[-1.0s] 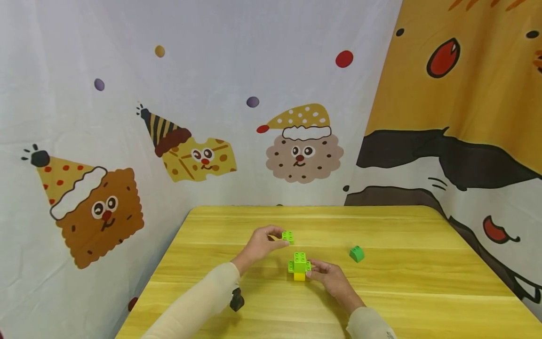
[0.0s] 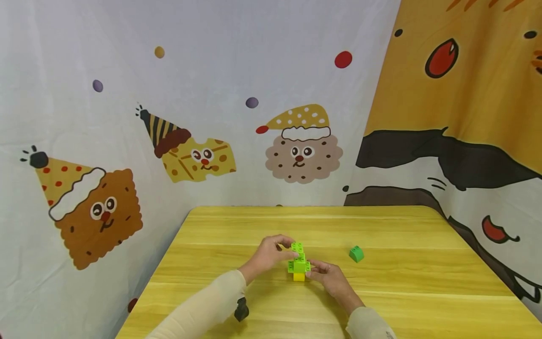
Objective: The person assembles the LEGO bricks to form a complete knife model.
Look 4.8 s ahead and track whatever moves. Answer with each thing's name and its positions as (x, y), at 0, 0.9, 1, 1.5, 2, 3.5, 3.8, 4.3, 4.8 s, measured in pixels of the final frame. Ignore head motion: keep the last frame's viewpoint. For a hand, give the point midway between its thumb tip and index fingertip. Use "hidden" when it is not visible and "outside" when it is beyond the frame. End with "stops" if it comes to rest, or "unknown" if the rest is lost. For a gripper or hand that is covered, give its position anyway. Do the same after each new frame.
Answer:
left hand: (299, 251) (301, 256) (301, 255) (302, 255) (303, 256) (296, 259) (292, 260) (293, 268) (293, 268)
right hand: (309, 269) (309, 269) (309, 269) (309, 269) (309, 269) (309, 268) (309, 268) (308, 269) (317, 261)

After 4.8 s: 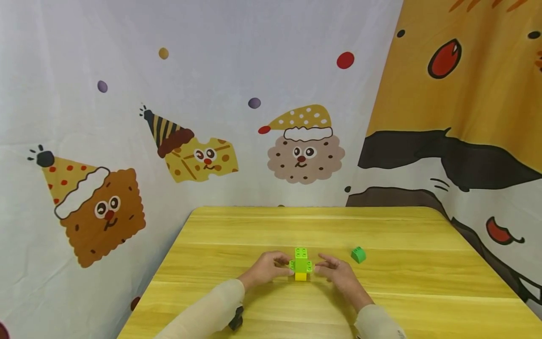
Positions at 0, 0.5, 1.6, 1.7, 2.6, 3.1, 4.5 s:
dark green curved brick: (358, 254) hidden (358, 253) (357, 253) (312, 238) (303, 242) (300, 248)
right hand: (319, 262) (343, 246) (362, 255) (361, 255) (314, 239) (305, 243) (301, 252)

